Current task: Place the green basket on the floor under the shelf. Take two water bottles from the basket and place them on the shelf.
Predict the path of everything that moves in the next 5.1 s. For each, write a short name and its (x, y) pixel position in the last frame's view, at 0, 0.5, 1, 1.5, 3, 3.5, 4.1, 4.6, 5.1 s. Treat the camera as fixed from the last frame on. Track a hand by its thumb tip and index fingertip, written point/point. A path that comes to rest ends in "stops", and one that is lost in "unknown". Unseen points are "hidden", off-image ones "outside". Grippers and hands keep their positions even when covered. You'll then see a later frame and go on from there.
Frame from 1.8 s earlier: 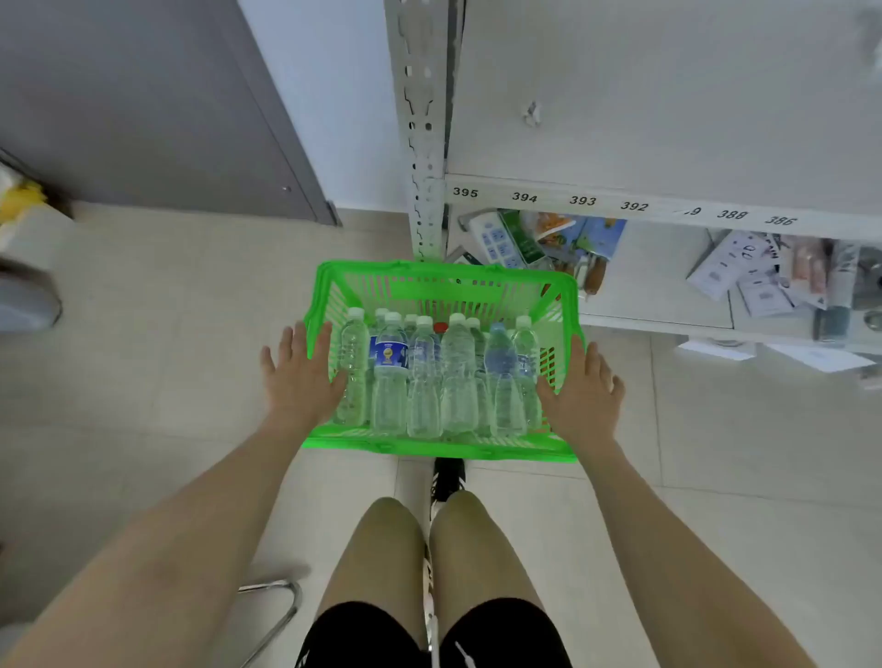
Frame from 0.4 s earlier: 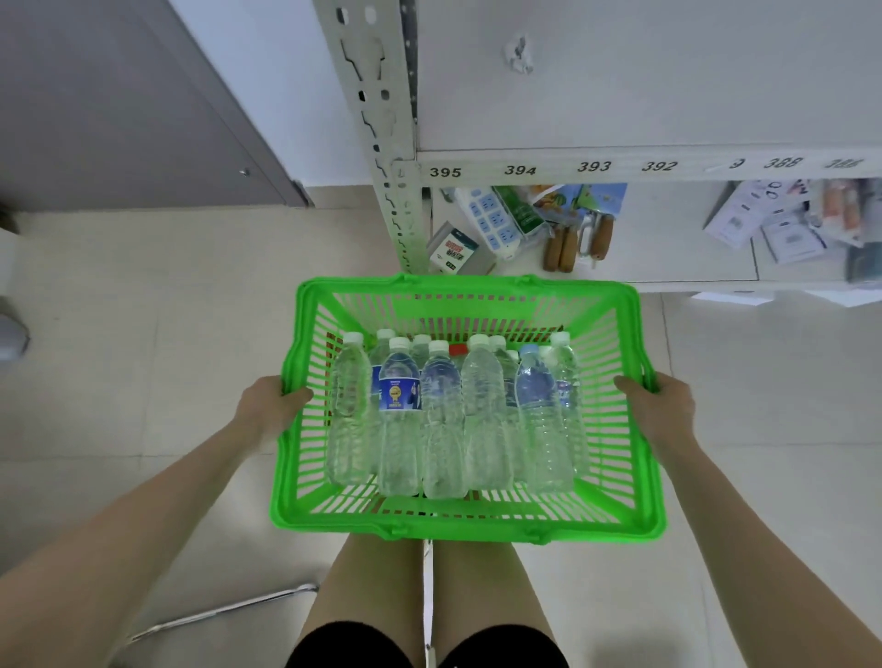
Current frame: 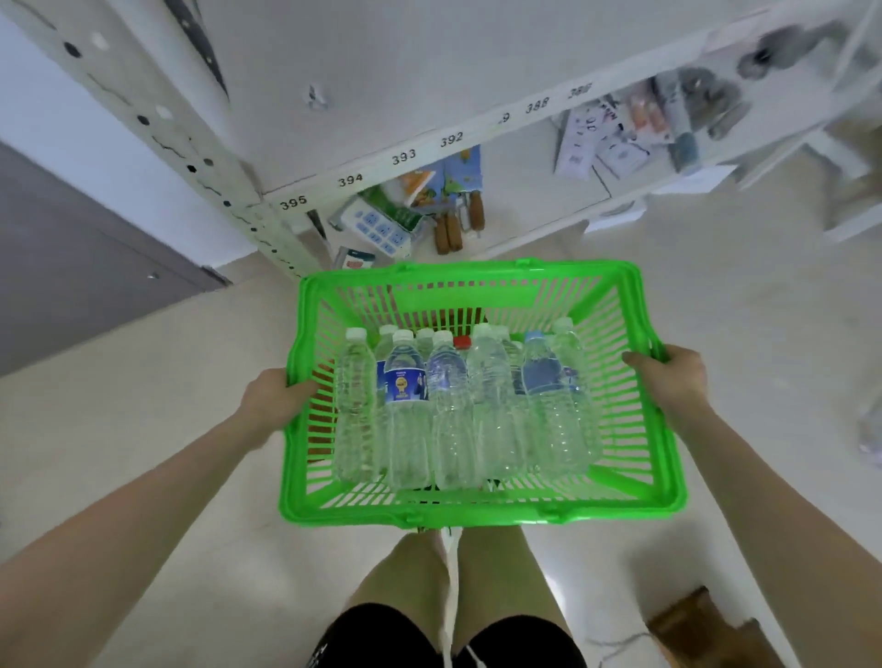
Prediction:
green plastic basket: (478, 395) (704, 387) outside outside outside outside outside outside outside
left hand: (315, 385)/(308, 396) (539, 312)/(536, 315) (734, 234)/(721, 238) outside (867, 223)/(843, 222) (856, 229)/(841, 229) (840, 235)/(823, 230) (874, 248)/outside (870, 282)/(868, 259)
right hand: (624, 354)/(636, 370) (856, 419)/(864, 436) outside outside outside outside outside outside outside

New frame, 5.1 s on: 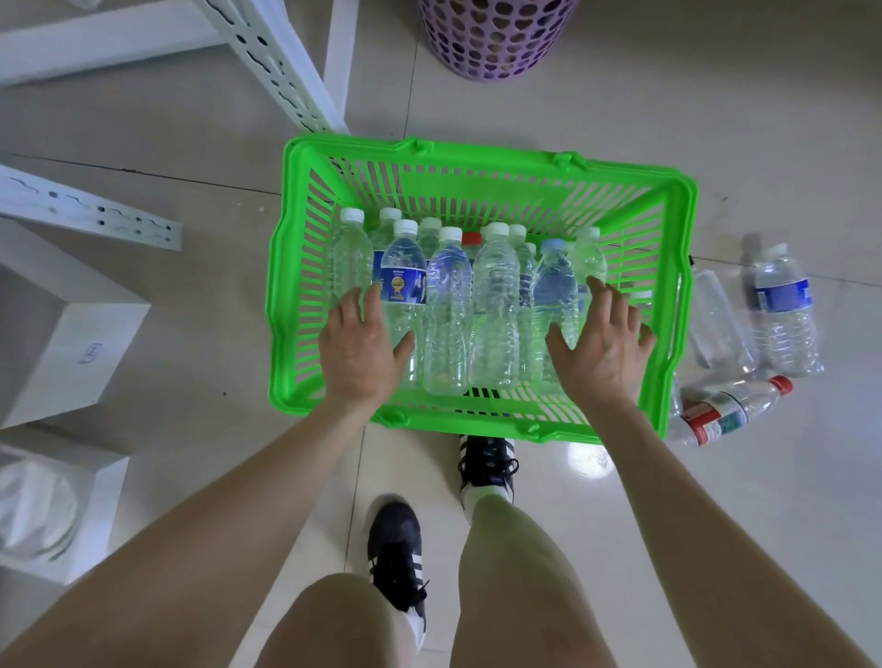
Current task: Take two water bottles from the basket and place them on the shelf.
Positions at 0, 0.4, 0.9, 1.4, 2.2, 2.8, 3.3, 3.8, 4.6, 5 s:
left hand: (411, 338)/(371, 293) (424, 324)/(379, 289) (425, 313)/(398, 301) (418, 322)/(406, 307) unknown
right hand: (553, 327)/(593, 287) (534, 329)/(572, 293) (532, 316)/(575, 288) (533, 314)/(570, 282) unknown

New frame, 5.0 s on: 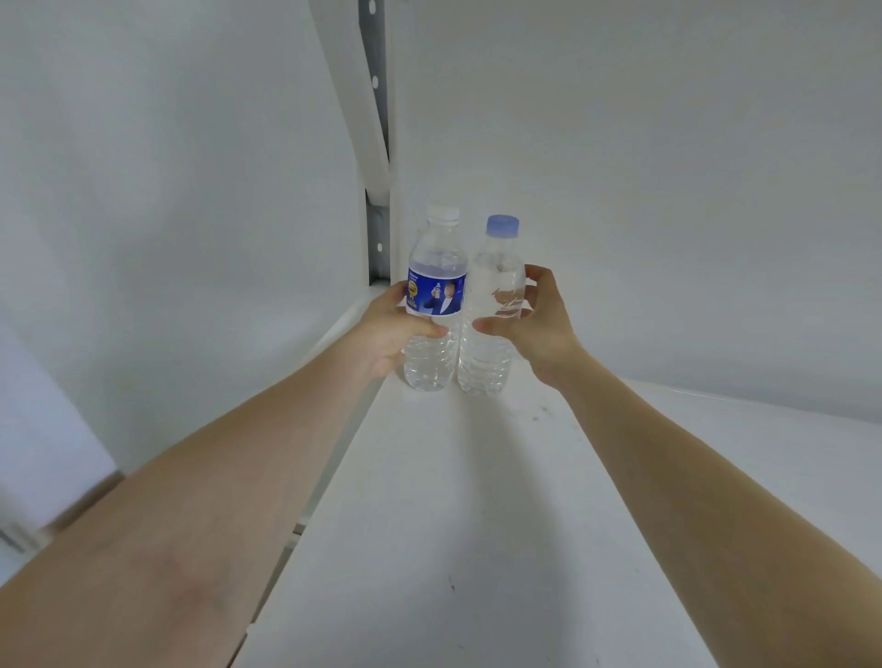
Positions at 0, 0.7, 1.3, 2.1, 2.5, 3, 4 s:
left hand: (452, 343)/(439, 296) (428, 342)/(405, 302) (452, 608)/(435, 505) outside outside outside outside
right hand: (475, 328)/(512, 278) (502, 346)/(531, 293) (590, 588)/(617, 485) outside outside outside outside

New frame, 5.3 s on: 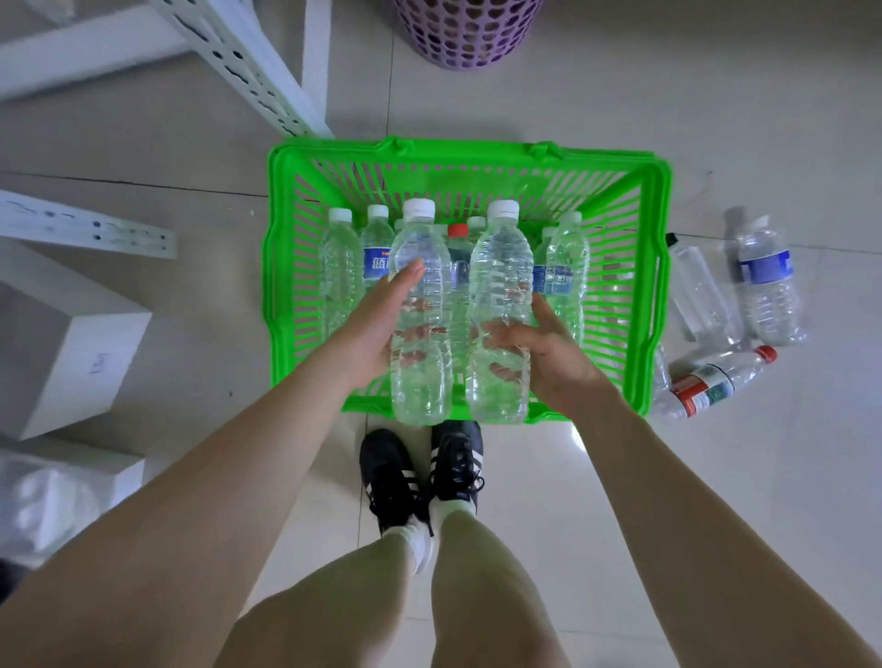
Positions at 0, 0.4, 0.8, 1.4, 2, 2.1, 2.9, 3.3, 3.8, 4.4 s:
clear white-capped water bottle: (420, 313) (400, 368) (208, 641) hidden hidden hidden hidden hidden hidden hidden
clear white-capped water bottle: (500, 313) (517, 350) (637, 564) hidden hidden hidden hidden hidden hidden hidden
left hand: (433, 249)/(425, 262) (405, 292)/(416, 307) unknown
right hand: (489, 342)/(509, 295) (508, 405)/(528, 320) outside/(647, 547) unknown

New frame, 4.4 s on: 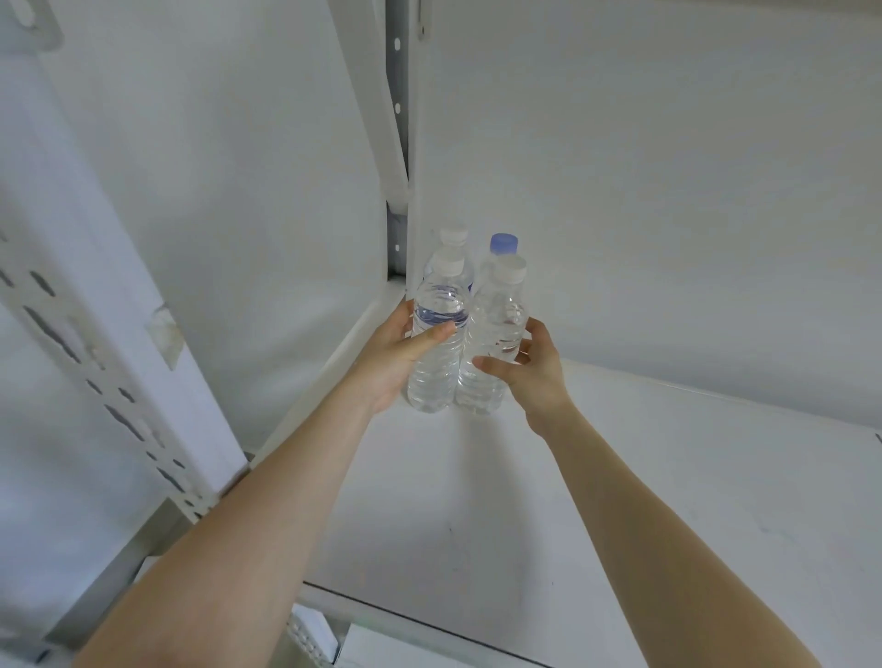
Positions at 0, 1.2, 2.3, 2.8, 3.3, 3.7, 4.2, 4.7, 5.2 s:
left hand: (454, 326)/(446, 305) outside/(408, 637) outside outside outside outside outside outside outside
right hand: (474, 363)/(508, 323) outside/(585, 660) outside outside outside outside outside outside outside

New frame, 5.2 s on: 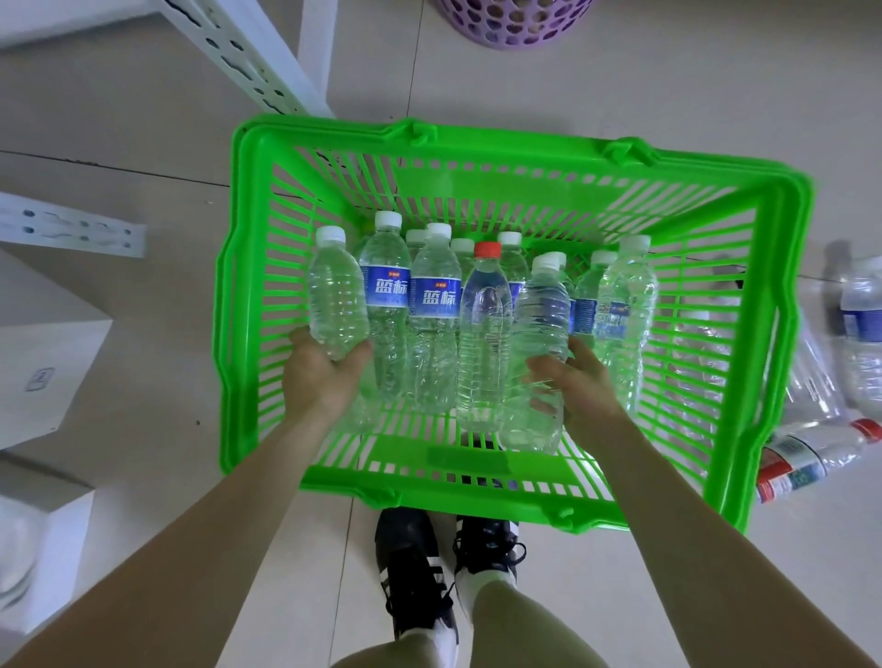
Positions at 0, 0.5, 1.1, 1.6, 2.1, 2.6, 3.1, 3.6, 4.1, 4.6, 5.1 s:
clear white-capped water bottle: (342, 328) (363, 367) (237, 651) hidden hidden hidden hidden hidden hidden hidden hidden
clear white-capped water bottle: (537, 354) (545, 363) outside hidden hidden hidden hidden hidden hidden hidden hidden
left hand: (367, 336)/(326, 331) (404, 372)/(379, 364) outside/(310, 595) unknown
right hand: (523, 363)/(547, 337) (540, 387)/(526, 353) outside/(615, 595) unknown

